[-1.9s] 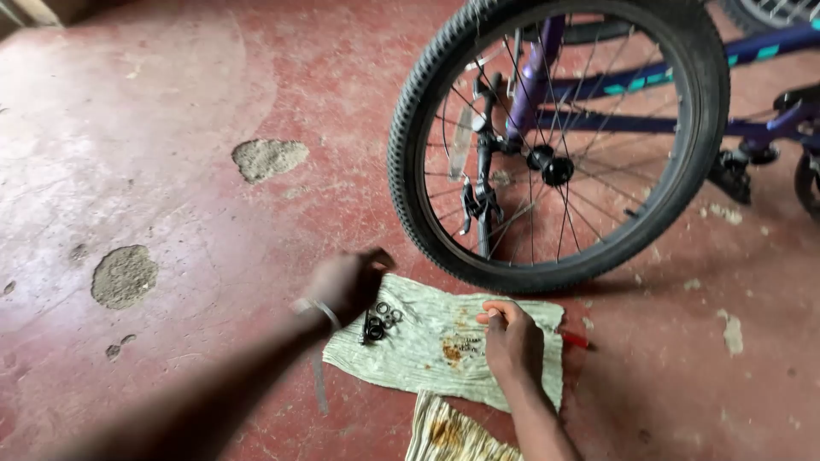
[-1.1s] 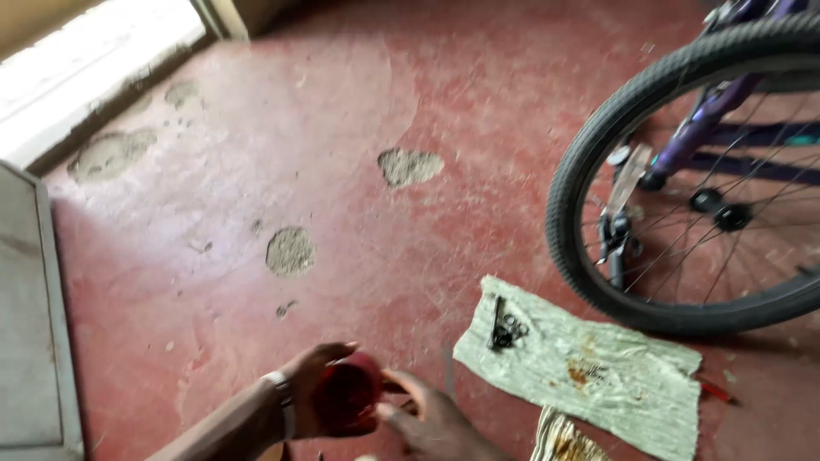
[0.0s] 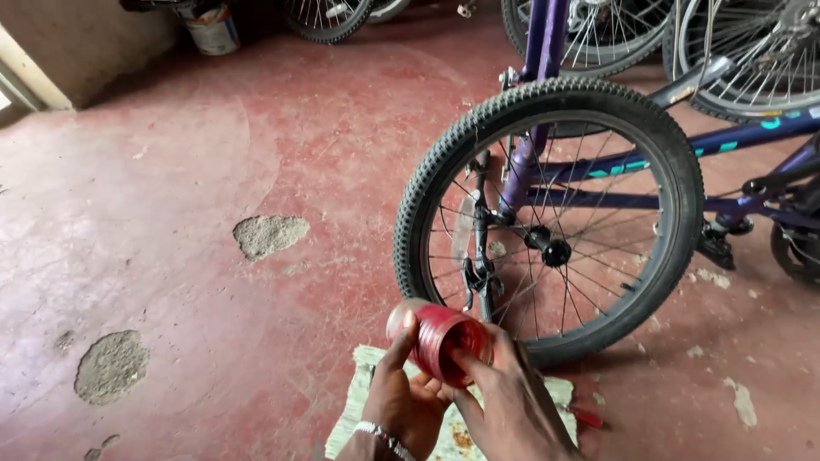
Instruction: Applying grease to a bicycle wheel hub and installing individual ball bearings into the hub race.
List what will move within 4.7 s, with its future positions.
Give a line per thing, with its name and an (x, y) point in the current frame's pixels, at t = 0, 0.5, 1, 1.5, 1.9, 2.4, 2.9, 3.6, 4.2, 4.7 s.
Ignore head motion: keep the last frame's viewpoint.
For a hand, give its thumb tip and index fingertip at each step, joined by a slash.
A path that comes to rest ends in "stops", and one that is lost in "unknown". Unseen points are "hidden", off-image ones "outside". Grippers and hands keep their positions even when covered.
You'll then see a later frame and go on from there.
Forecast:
red grease jar: (442, 342) (451, 341) (459, 331) (448, 377) (449, 379) (450, 379) (463, 361) (460, 323) (462, 329) (466, 326)
left hand: (407, 326)/(437, 334) (422, 318)/(447, 332) (428, 289)/(460, 336) (408, 349)/(450, 349) (410, 349)/(453, 350) (411, 350)/(448, 345) (418, 333)/(461, 358) (438, 291)/(443, 322) (448, 298)/(464, 329) (443, 293)/(464, 325)
right hand: (456, 398)/(447, 354) (464, 398)/(454, 361) (548, 307)/(537, 280) (559, 281)/(546, 259) (548, 289)/(544, 262) (529, 305)/(543, 263) (535, 301)/(537, 264) (509, 345)/(490, 311) (507, 381)/(476, 349) (510, 375)/(479, 338)

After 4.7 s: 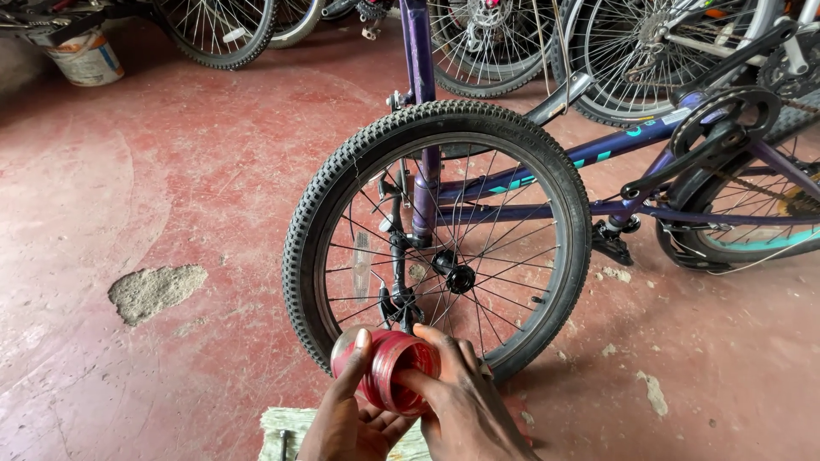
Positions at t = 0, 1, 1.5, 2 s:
left hand: (357, 338)/(390, 366) (329, 352)/(382, 386) (339, 348)/(387, 370) (340, 342)/(385, 361)
right hand: (439, 416)/(403, 380) (485, 308)/(475, 291) (450, 373)/(430, 381) (454, 385)/(439, 410)

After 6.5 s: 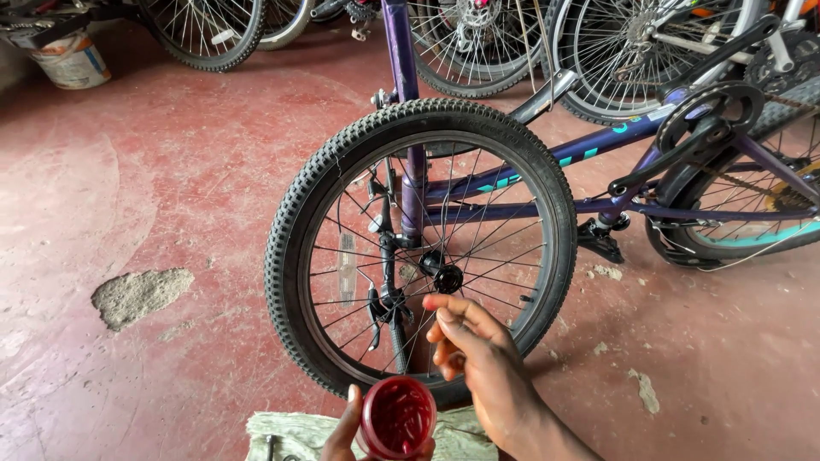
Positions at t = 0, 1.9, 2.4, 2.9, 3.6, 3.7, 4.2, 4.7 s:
red grease jar: (397, 417) hidden (503, 437) hidden hidden hidden hidden hidden
detached bicycle wheel with black knobby tire: (422, 256) (422, 256) (422, 259) (437, 240) (434, 227) (425, 226) (423, 236) (430, 224)
right hand: (444, 320)/(425, 306) (463, 375)/(461, 392) (489, 265)/(494, 260) (552, 217)/(534, 238) (507, 259)/(499, 266) (492, 276)/(490, 272) (470, 308)/(474, 278) (472, 291)/(469, 255)

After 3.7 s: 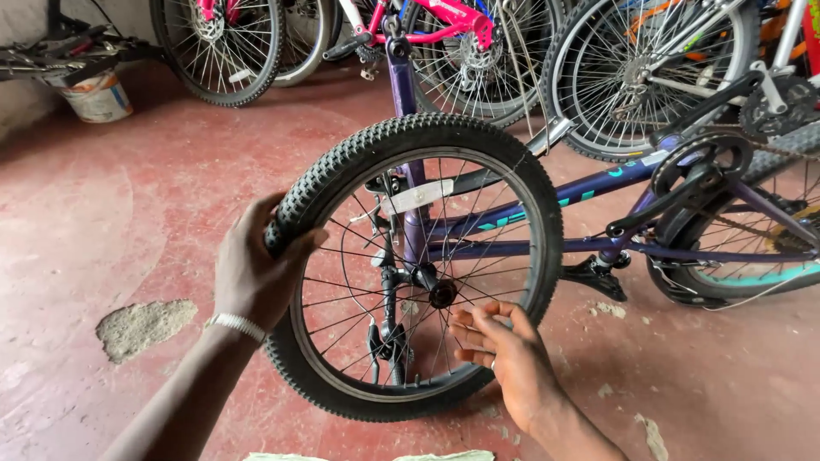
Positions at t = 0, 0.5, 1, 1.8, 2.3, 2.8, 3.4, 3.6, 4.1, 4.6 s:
left hand: (326, 241)/(286, 199) (321, 341)/(303, 311) (330, 312)/(310, 285) (332, 314)/(308, 289) (335, 316)/(309, 293) (339, 316)/(310, 295) (334, 341)/(308, 329) stops
right hand: (481, 315)/(480, 311) (460, 347)/(464, 316) (462, 329)/(460, 292) (465, 330)/(457, 307) (466, 343)/(464, 294) (465, 333)/(469, 326) (452, 348)/(455, 299) (440, 344)/(449, 297) (467, 339)/(467, 303) (472, 337)/(493, 276)

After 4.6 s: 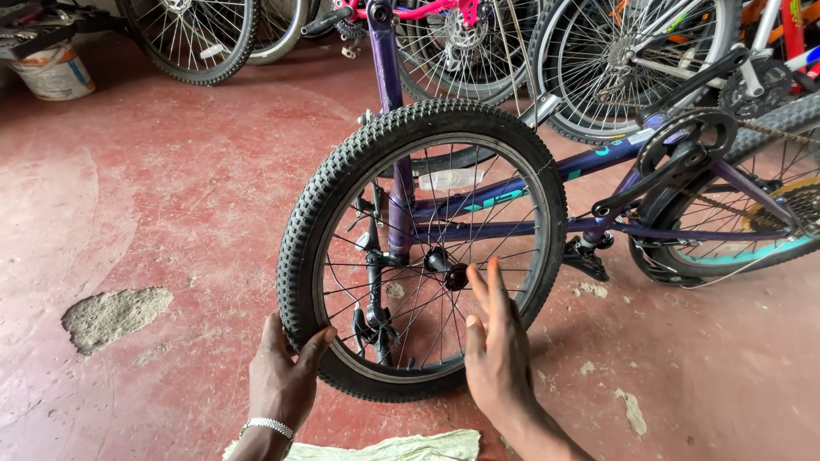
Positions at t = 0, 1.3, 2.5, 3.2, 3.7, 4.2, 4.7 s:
red grease jar: hidden hidden outside (459, 454) (423, 431) (424, 428) (396, 434)
left hand: (336, 332)/(305, 316) (336, 329)/(306, 312) (356, 380)/(330, 390) outside/(444, 414) outside/(417, 393) (420, 448)/(424, 393) outside/(389, 397)
right hand: (475, 322)/(497, 260) (469, 320)/(493, 269) (474, 360)/(466, 331) (487, 395)/(469, 376) outside/(412, 443) outside/(397, 444) (435, 447)/(421, 428)

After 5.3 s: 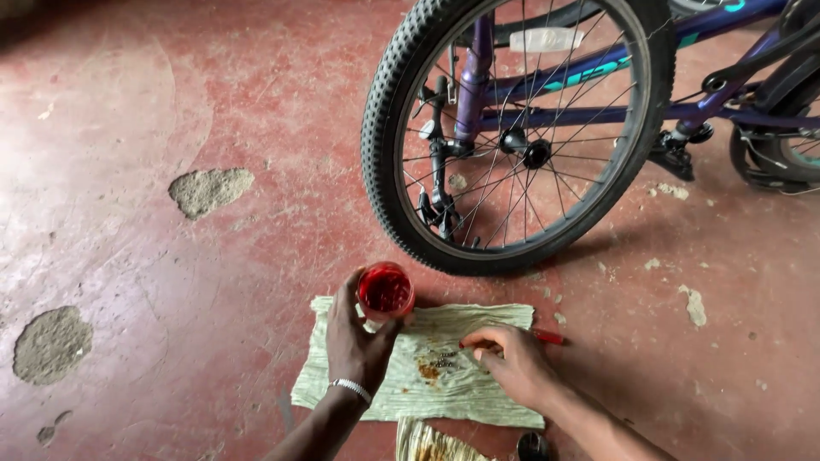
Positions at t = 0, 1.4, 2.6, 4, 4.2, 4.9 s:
red grease jar: (384, 295) (405, 276) stops
detached bicycle wheel with black knobby tire: (518, 122) (518, 122) (518, 122) (515, 120) (514, 118) (529, 105)
left hand: (416, 323)/(363, 270) (414, 391)/(398, 370) (451, 262)/(438, 242) (411, 239)/(375, 218) (412, 238)/(376, 218) (438, 273)/(437, 248)
right hand: (480, 357)/(466, 345) (472, 366)/(461, 355) (554, 203)/(548, 184) (554, 202)/(546, 164) (541, 208)/(543, 162) (496, 292)/(483, 283)

